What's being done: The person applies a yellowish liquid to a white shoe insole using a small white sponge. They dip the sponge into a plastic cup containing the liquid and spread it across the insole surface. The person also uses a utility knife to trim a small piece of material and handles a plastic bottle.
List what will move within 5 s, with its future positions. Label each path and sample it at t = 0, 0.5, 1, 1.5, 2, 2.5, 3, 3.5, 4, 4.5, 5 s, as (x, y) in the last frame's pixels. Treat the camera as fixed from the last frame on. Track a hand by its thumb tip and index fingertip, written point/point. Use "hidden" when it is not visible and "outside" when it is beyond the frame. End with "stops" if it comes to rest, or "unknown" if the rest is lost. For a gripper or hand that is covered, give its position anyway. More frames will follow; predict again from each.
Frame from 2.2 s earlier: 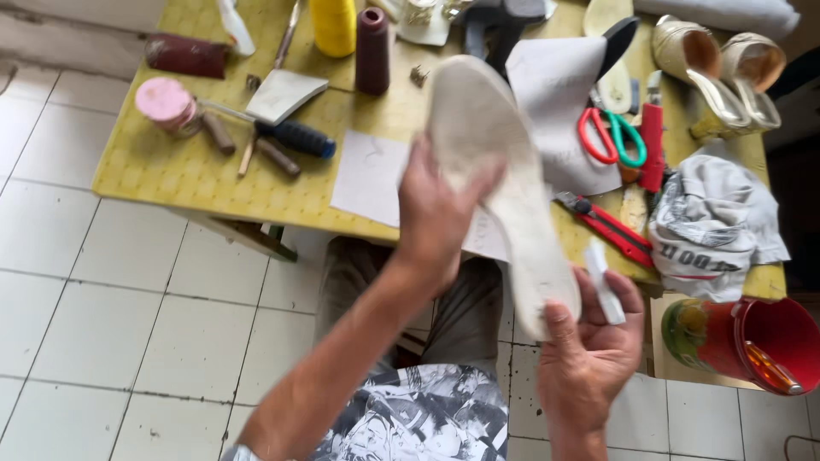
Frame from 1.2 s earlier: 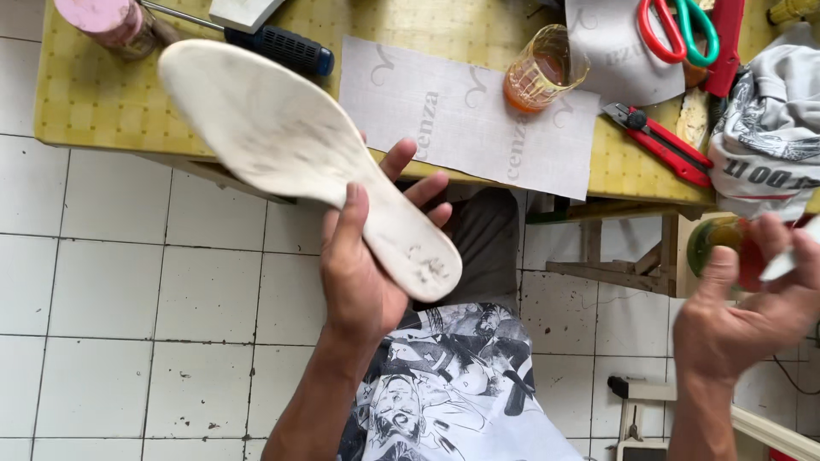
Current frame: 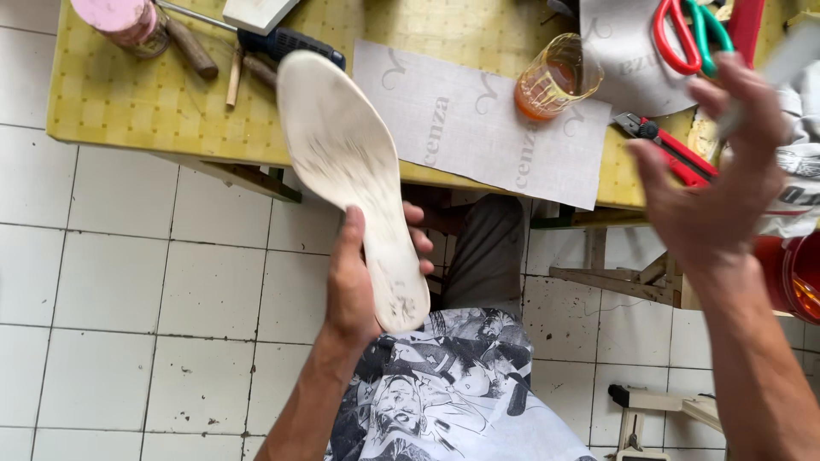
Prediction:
white shoe insole: (359, 186) (405, 234) (451, 228) (457, 230) (454, 222) stops
small white sponge applicator: (769, 77) (568, 182) (615, 151) (620, 51) outside outside (512, 10) (507, 1) outside (498, 156) (466, 169)
clear plastic cup of yellowish liquid: (556, 78) (556, 78) (556, 78) (543, 97) (478, 39) stops
rectangular white strip printed with logos: (478, 124) (472, 122) (455, 112) stops
left hand: (353, 208)/(418, 211) (407, 247)/(444, 245) (441, 222)/(489, 222) (444, 220)/(490, 220) (442, 210)/(491, 224) (433, 217)/(479, 215) (430, 224)/(481, 227) (428, 226)/(478, 227) (434, 235)/(477, 231) (426, 245)/(473, 238) (427, 244)/(467, 243)
right hand: (633, 131)/(735, 66) (553, 199)/(555, 186) (532, 204)/(590, 158) (516, 130)/(595, 44) (460, 74)/outside (611, 4)/outside (503, 24)/outside outside outside (506, 157)/(506, 134) (457, 188)/(459, 165)

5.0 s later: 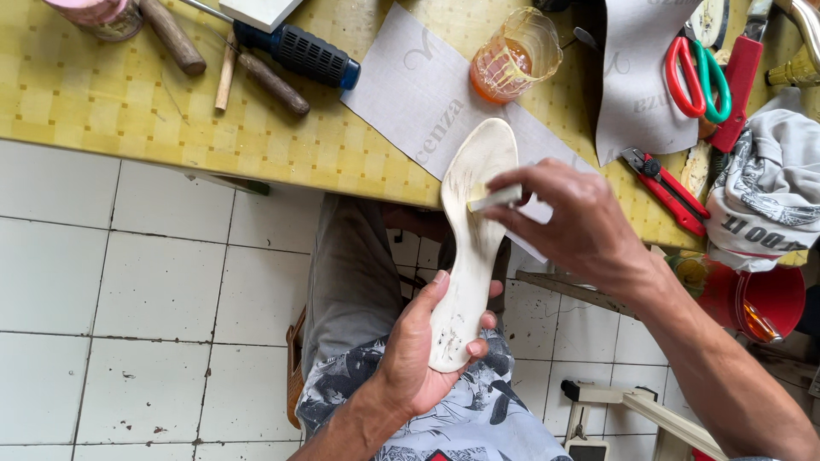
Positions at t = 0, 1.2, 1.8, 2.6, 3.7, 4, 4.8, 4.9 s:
small white sponge applicator: (496, 199) (514, 203) (541, 139) (515, 133) (516, 174) (542, 180) (560, 172) (557, 163)
right hand: (484, 218)/(488, 193) (516, 211)/(503, 191) (535, 165)/(527, 144) (489, 141)/(501, 130) (512, 195)/(507, 172) (535, 202)/(528, 185) (554, 184)/(547, 161) (539, 180)/(541, 157)

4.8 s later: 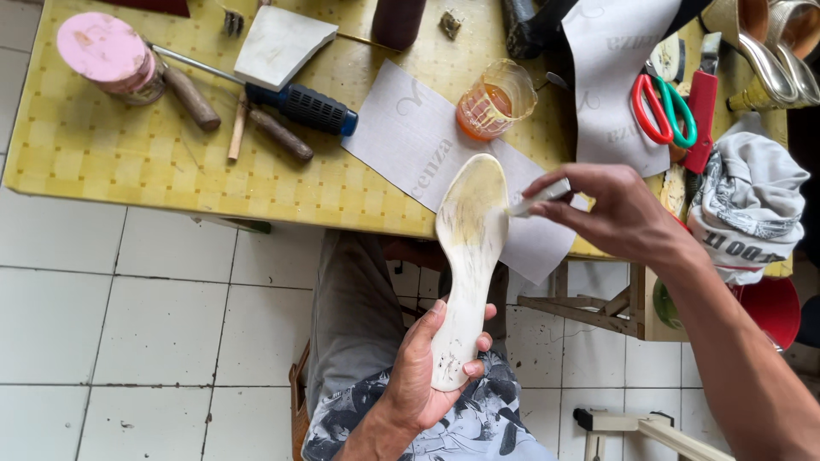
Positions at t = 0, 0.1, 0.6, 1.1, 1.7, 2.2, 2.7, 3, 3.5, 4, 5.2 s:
small white sponge applicator: (538, 197) (533, 189) (492, 187) (466, 245) (485, 172) (473, 248) (507, 209) (509, 241) (534, 65) (507, 85) (485, 267)
left hand: (441, 302)/(477, 295) (440, 302)/(475, 295) (441, 303)/(477, 295) (442, 302)/(477, 294) (442, 304)/(477, 294) (443, 303)/(475, 295) (442, 304)/(474, 296) (440, 304)/(473, 294) (435, 304)/(476, 294) (434, 306)/(467, 297) (428, 311)/(464, 307)
right hand: (533, 208)/(525, 188) (519, 205)/(519, 184) (476, 209)/(480, 189) (451, 244)/(449, 230) (469, 191)/(475, 174) (464, 254)/(455, 233) (502, 235)/(497, 218) (510, 263)/(504, 244) (526, 82)/(535, 55) (500, 90)/(505, 79) (479, 279)/(478, 265)

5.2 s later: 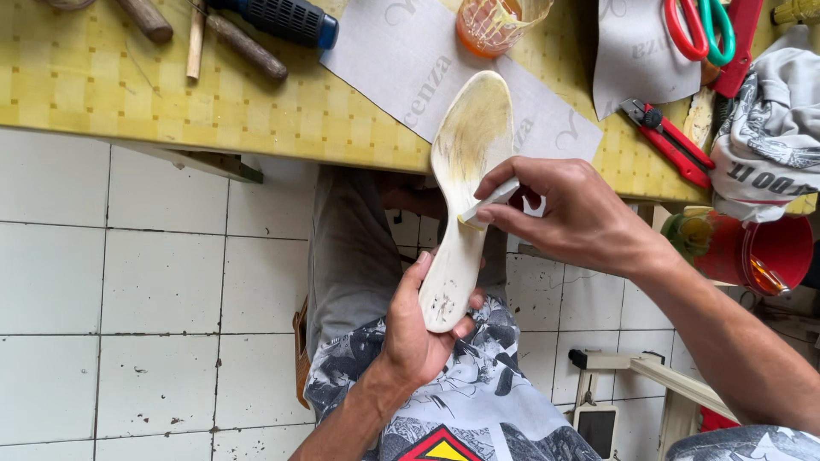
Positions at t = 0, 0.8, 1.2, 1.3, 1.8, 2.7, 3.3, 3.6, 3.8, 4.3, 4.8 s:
small white sponge applicator: (489, 202) (492, 209) (467, 198) (473, 146) (458, 176) (495, 245) (503, 187) (525, 136) (535, 159) (595, 28) outside
right hand: (483, 215)/(481, 200) (485, 217)/(479, 194) (462, 205)/(453, 189) (462, 169)/(457, 148) (459, 185)/(451, 161) (491, 246)/(482, 226) (504, 208)/(496, 186) (519, 166)/(518, 146) (523, 171)/(519, 147) (604, 37)/(605, 11) outside

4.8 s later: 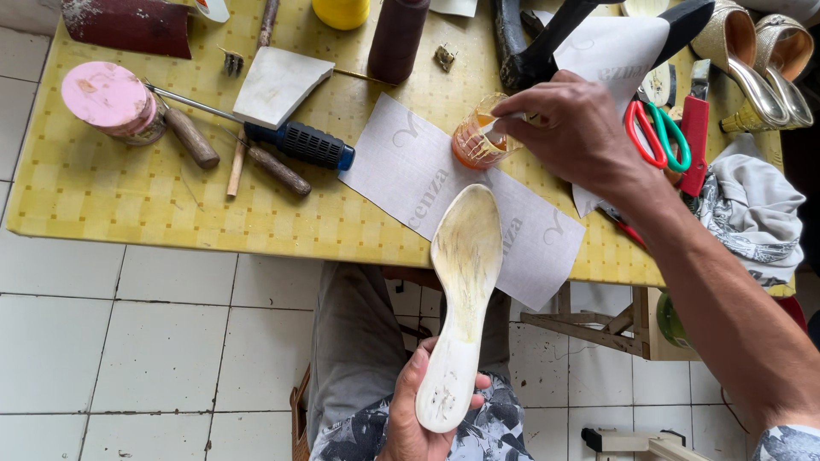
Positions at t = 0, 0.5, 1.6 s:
small white sponge applicator: (500, 122) (534, 114) (470, 324)
right hand: (499, 123)/(497, 108) (546, 104)/(547, 96) (462, 327)/(470, 315)

